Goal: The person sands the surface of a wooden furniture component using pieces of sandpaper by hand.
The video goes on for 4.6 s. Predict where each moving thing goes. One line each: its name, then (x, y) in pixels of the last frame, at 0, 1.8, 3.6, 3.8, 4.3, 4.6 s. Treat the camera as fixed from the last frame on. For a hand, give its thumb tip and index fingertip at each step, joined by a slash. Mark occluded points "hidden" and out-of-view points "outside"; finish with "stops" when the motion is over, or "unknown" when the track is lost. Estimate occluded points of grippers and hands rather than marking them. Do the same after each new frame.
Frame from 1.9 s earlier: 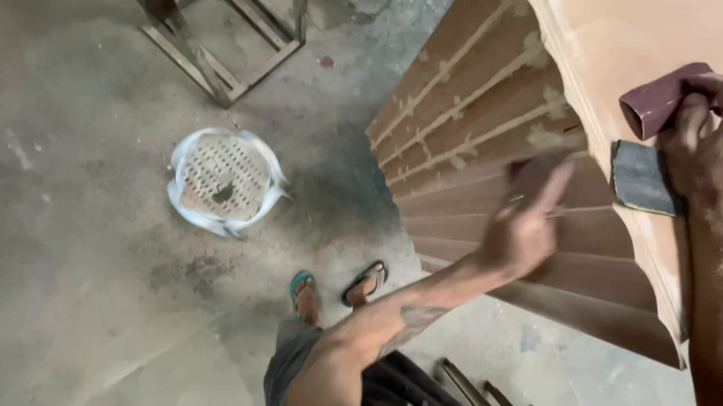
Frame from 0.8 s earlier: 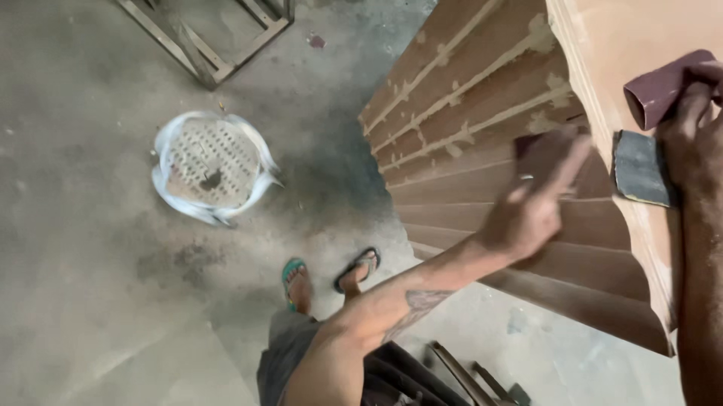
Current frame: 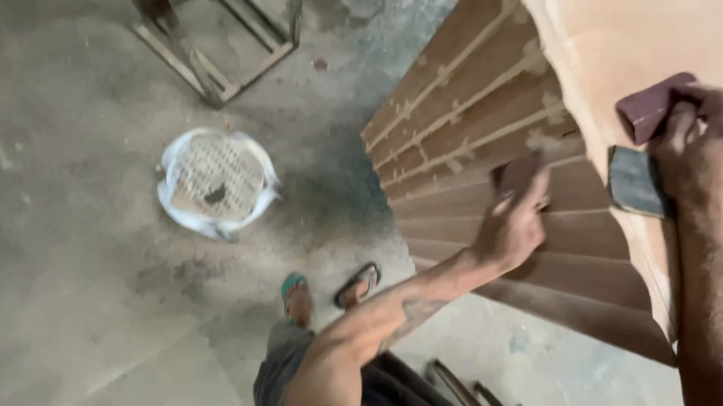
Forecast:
dark maroon folded sandpaper: (517, 183) (494, 184) (492, 187) (539, 171) (506, 184) (446, 208)
left hand: (522, 208)/(544, 157) (493, 200)/(514, 163) (503, 206)/(530, 170) (537, 196)/(563, 157) (504, 201)/(524, 168) (451, 222)/(465, 206)
right hand: (689, 106)/(682, 91) (687, 110)/(687, 119) (683, 107)/(679, 131) unknown

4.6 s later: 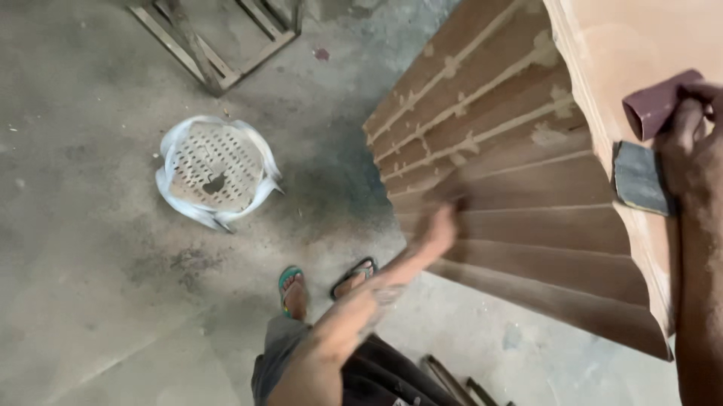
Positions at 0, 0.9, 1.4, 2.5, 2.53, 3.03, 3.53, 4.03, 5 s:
dark maroon folded sandpaper: (447, 198) (500, 176) (561, 162) (549, 169) (532, 169) (566, 157) (574, 159) (587, 152) (331, 170)
left hand: (452, 213)/(466, 197) (505, 200)/(534, 156) (557, 187)/(586, 153) (540, 185)/(569, 155) (534, 184)/(559, 155) (550, 180)/(597, 146) (556, 183)/(601, 154) (564, 180)/(620, 145) (331, 170)/(336, 162)
right hand: (694, 103)/(682, 90) (699, 102)/(693, 86) (694, 109)/(688, 97) (692, 112)/(687, 95) (697, 107)/(694, 90) (700, 101)/(693, 86) (699, 107)/(690, 90) (706, 104)/(700, 86) unknown

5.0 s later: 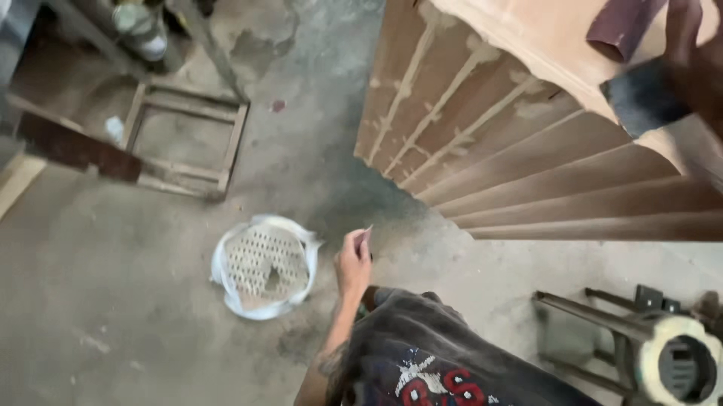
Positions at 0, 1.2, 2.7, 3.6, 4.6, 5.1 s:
dark maroon folded sandpaper: (363, 240) (409, 263) (551, 219) (586, 121) (603, 107) (584, 115)
left hand: (363, 240)/(361, 230) (398, 252)/(411, 243) outside outside outside outside

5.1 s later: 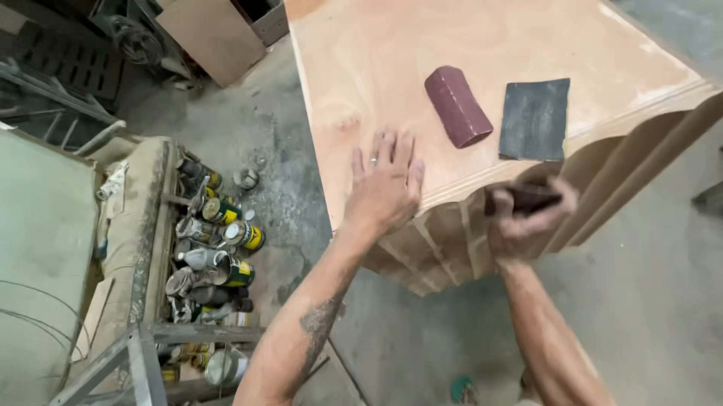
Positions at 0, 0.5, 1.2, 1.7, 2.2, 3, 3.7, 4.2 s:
dark maroon folded sandpaper: (523, 200) (519, 200) (523, 196) (520, 195) (530, 184) (524, 195) (526, 184) (510, 219)
right hand: (491, 195)/(553, 176) (496, 191)/(550, 177) (495, 191)/(552, 174) (506, 185)/(559, 175) (508, 179)/(559, 173) (504, 182)/(552, 181) (500, 176)/(551, 175) (494, 210)/(533, 211)

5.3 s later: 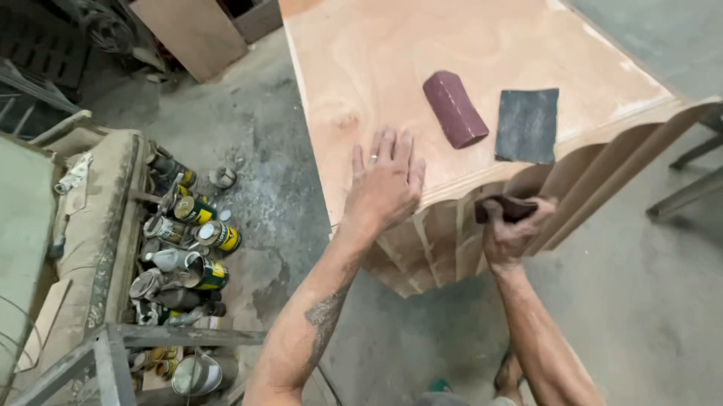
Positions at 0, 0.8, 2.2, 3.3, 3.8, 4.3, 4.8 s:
dark maroon folded sandpaper: (505, 209) (505, 207) (499, 255) (499, 225) (496, 220) (498, 205) (491, 218)
left hand: (423, 164)/(409, 135) (423, 168)/(409, 140) (480, 255)/(474, 250) (453, 169)/(458, 151) (457, 167)/(466, 147) (454, 166)/(467, 147) (450, 167)/(462, 147)
right hand: (486, 198)/(527, 201) (485, 202)/(522, 204) (486, 242)/(505, 248) (476, 236)/(520, 218) (482, 229)/(512, 214) (481, 209)/(511, 202) (481, 215)/(500, 213)

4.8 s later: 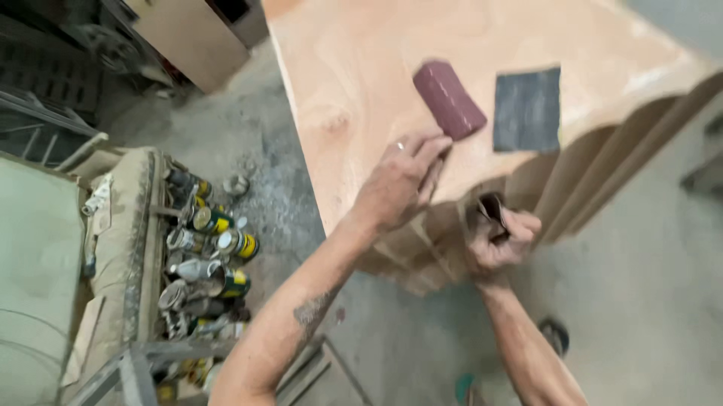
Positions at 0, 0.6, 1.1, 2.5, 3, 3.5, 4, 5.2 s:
dark maroon folded sandpaper: (491, 214) (491, 211) (486, 214) (497, 223) (496, 220) (492, 210) (497, 204) (502, 202)
right hand: (481, 212)/(502, 208) (478, 207)/(499, 206) (474, 211)/(496, 212) (488, 217)/(503, 222) (483, 216)/(504, 214) (483, 208)/(500, 212) (487, 206)/(505, 210) (490, 196)/(507, 209)

